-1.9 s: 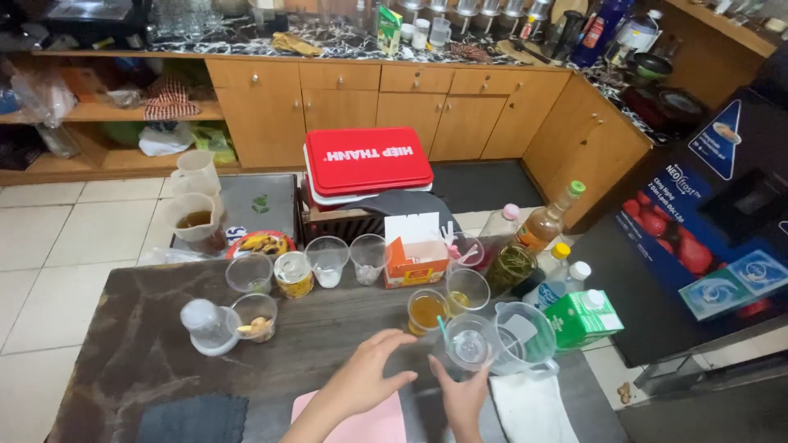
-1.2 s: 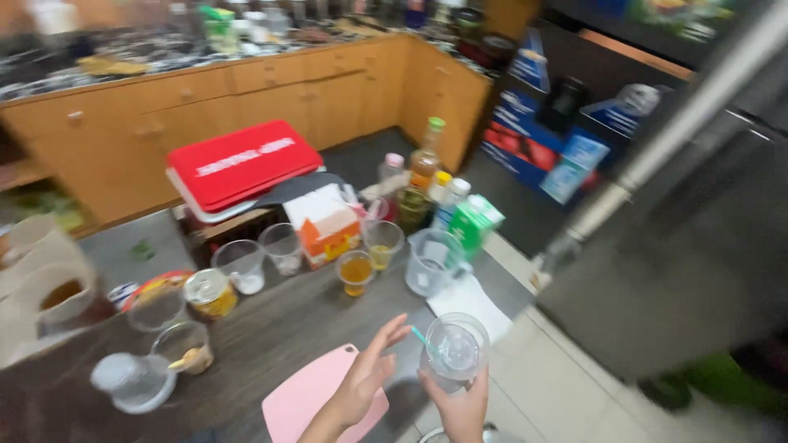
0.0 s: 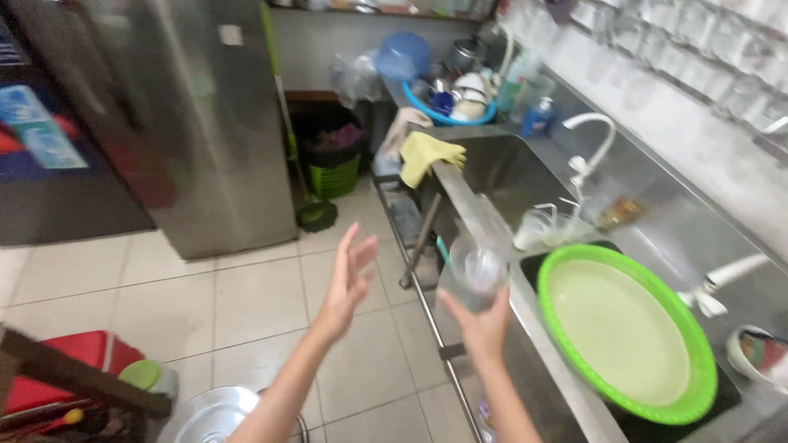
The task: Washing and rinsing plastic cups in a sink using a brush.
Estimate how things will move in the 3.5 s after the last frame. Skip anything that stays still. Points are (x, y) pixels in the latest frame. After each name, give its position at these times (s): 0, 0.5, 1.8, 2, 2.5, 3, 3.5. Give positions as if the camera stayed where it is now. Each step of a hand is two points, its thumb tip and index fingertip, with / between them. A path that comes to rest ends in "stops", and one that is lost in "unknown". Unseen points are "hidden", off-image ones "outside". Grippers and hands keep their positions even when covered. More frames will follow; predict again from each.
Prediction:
clear plastic cup with green straw: (474, 272) (546, 179) (548, 102) (551, 106) (552, 122) (563, 113) (593, 115)
left hand: (362, 284)/(353, 229) (439, 152)/(430, 131) (542, 95)/(554, 76) (543, 96)/(562, 83) (544, 113)/(564, 109) (563, 118)/(566, 107) (592, 121)/(592, 109)
right hand: (444, 292)/(488, 268) (513, 191)/(554, 184) (527, 109)/(551, 112) (530, 111)/(557, 115) (533, 125)/(555, 134) (550, 146)/(562, 157) (562, 144)/(567, 150)

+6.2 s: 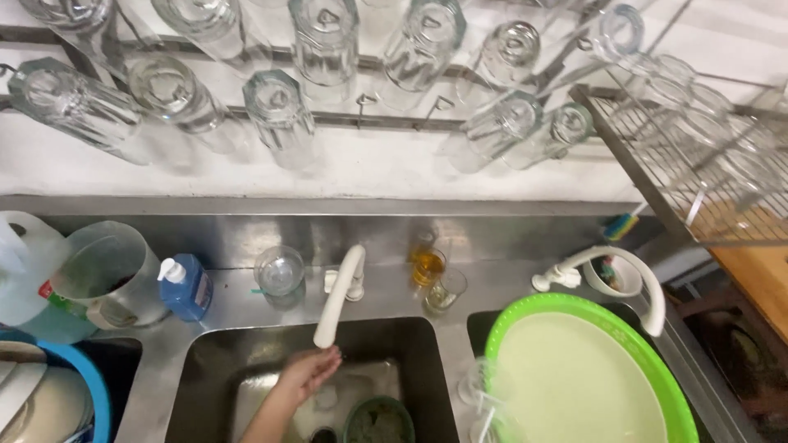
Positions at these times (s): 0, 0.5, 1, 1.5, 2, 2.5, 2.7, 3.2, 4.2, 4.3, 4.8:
bunch of white straws: (481, 400) (481, 400) (477, 399) (550, 356) (381, 349) (361, 367) (350, 358) (348, 360) (341, 368) stops
left hand: (334, 351)/(335, 349) (346, 358)/(344, 344) (349, 368)/(348, 361) (337, 368)/(342, 361) (309, 343)/(330, 348) (334, 344)/(336, 342) (340, 344)/(341, 344) (337, 345)/(336, 342) (336, 348)/(334, 345) (336, 349)/(334, 346) (333, 347)/(334, 338)

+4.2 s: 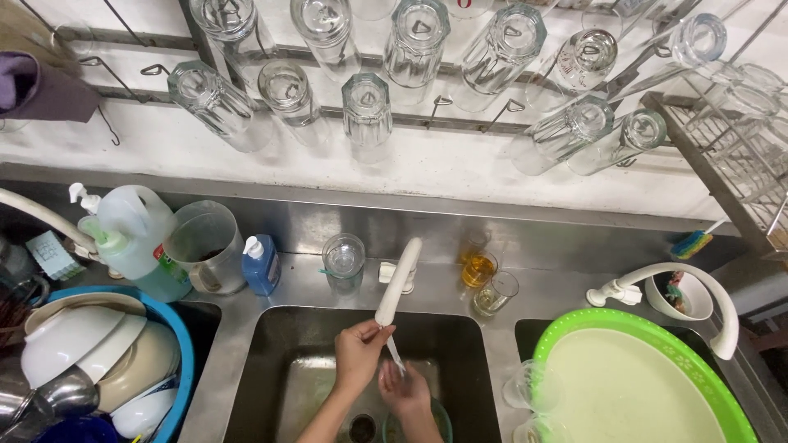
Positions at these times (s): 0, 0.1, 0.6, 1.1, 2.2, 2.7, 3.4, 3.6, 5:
bunch of white straws: (393, 351) (395, 351) (392, 351) (385, 354) (377, 351) (374, 353) (416, 333) (454, 333) (509, 322)
single white straw: outside outside outside outside outside outside outside hidden (458, 395)
left hand: (393, 328)/(391, 326) (394, 329)/(390, 327) (391, 326)/(392, 319) (391, 329)/(391, 322) (382, 327)/(384, 316) (372, 334)/(367, 316) (460, 438)/(463, 442) outside (416, 371)/(428, 363)
right hand: (407, 364)/(394, 363) (409, 365)/(397, 377) (391, 344)/(391, 321) (378, 339)/(376, 332) (371, 333)/(369, 330) (371, 337)/(372, 337) (417, 325)/(413, 322) (456, 322)/(455, 319) (521, 308)/(524, 307)

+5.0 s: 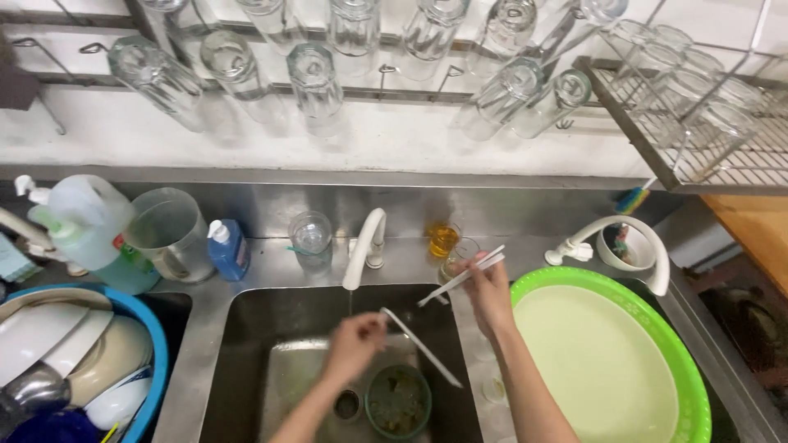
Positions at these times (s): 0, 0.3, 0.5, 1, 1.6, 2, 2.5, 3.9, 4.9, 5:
bunch of white straws: (463, 276) (411, 323) (399, 329) (369, 344) (363, 349) (369, 330) (369, 344) (369, 315) (384, 335) (386, 339)
single white straw: (421, 347) (383, 321) (384, 321) (340, 341) (337, 345) (340, 323) (371, 309) (360, 311) (341, 323) (346, 335)
left hand: (381, 329)/(391, 320) (350, 304)/(353, 299) (356, 300)/(361, 301) (357, 295)/(354, 294) (360, 292)/(355, 295) (333, 289)/(329, 283) (339, 308)/(344, 300) (336, 326)/(343, 328) (331, 335)/(332, 351) (349, 331)/(359, 341)
right hand: (473, 262)/(476, 260) (399, 296)/(397, 293) (373, 307)/(374, 306) (349, 314)/(347, 319) (346, 318)/(347, 320) (352, 301)/(351, 298) (378, 312)/(373, 309) (382, 280)/(383, 285) (368, 306)/(373, 315) (361, 314)/(377, 334)

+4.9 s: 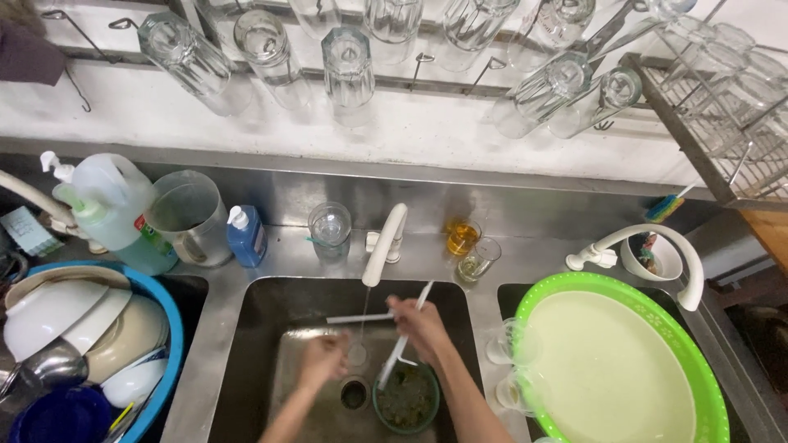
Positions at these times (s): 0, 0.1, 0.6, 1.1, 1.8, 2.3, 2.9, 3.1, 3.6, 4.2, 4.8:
bunch of white straws: (405, 335) (407, 339) (421, 358) (408, 331) (402, 312) (387, 316) (382, 330) (388, 333) (431, 353) (465, 392) (440, 383)
single white straw: (359, 319) (364, 332) (396, 315) hidden hidden hidden hidden hidden hidden hidden hidden
clear plastic cup: (505, 343) (505, 343) (505, 343) (505, 343) (505, 343) (505, 343) (505, 343) (505, 343) (505, 343) (462, 331) (359, 303)
left hand: (351, 331)/(350, 347) (369, 329)/(377, 338) (390, 349)/(404, 355) (401, 353)/(402, 365) (398, 300)/(390, 292) (395, 289)/(388, 299) (378, 286)/(384, 282) (386, 287)/(386, 287) (401, 325)/(402, 322) (479, 346)/(467, 346) (379, 307)/(347, 276)
right hand: (390, 304)/(395, 314) (383, 313)/(398, 334) (400, 313)/(404, 315) (421, 281)/(420, 313) (428, 319)/(425, 322) (409, 337)/(410, 330) (425, 347)/(424, 352) (391, 330)/(400, 299) (418, 338)/(398, 347) (454, 374)/(446, 373) (442, 358)/(429, 363)

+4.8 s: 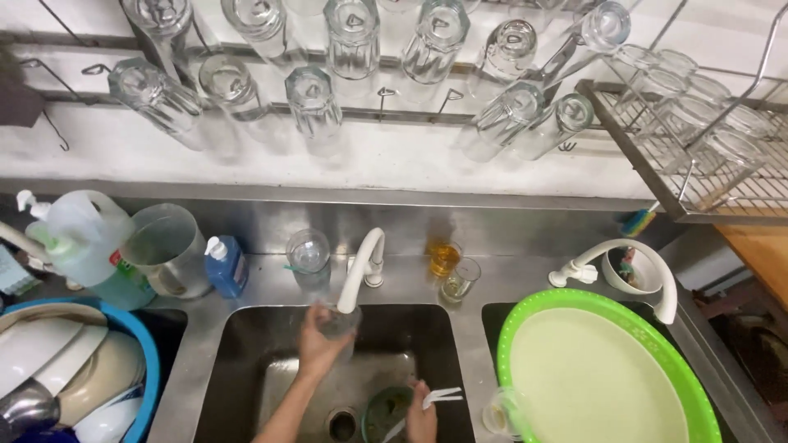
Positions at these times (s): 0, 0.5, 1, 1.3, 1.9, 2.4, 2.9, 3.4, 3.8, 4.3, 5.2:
bunch of white straws: (421, 407) (405, 385) (378, 358) (365, 345) (384, 344) (376, 374) (389, 386) (462, 393) (496, 397) (496, 394) (367, 350)
clear plastic cup: (336, 327) (351, 337) (335, 337) (321, 328) (348, 304) (359, 330) (347, 323) (349, 356) (321, 406) (174, 346) (162, 352)
clear plastic cup with yellowish residue: (502, 412) (502, 412) (502, 412) (502, 412) (502, 412) (502, 412) (502, 412) (502, 412) (498, 412) (481, 397) (332, 329)
left hand: (354, 330)/(322, 300) (355, 327)/(334, 297) (320, 317)/(328, 336) (293, 307)/(315, 319) (331, 282)/(325, 295) (336, 315)/(324, 286) (360, 339)/(330, 294) (335, 336)/(338, 351) (330, 436)/(324, 389) (196, 351)/(127, 332) (186, 366)/(86, 397)
right hand: (423, 381)/(411, 386) (399, 364)/(388, 366) (361, 313)/(356, 326) (347, 305)/(345, 310) (371, 297)/(372, 299) (372, 334)/(361, 350) (389, 343)/(379, 351) (440, 381)/(473, 375) (471, 390)/(476, 403) (418, 370)/(437, 368) (341, 334)/(341, 338)

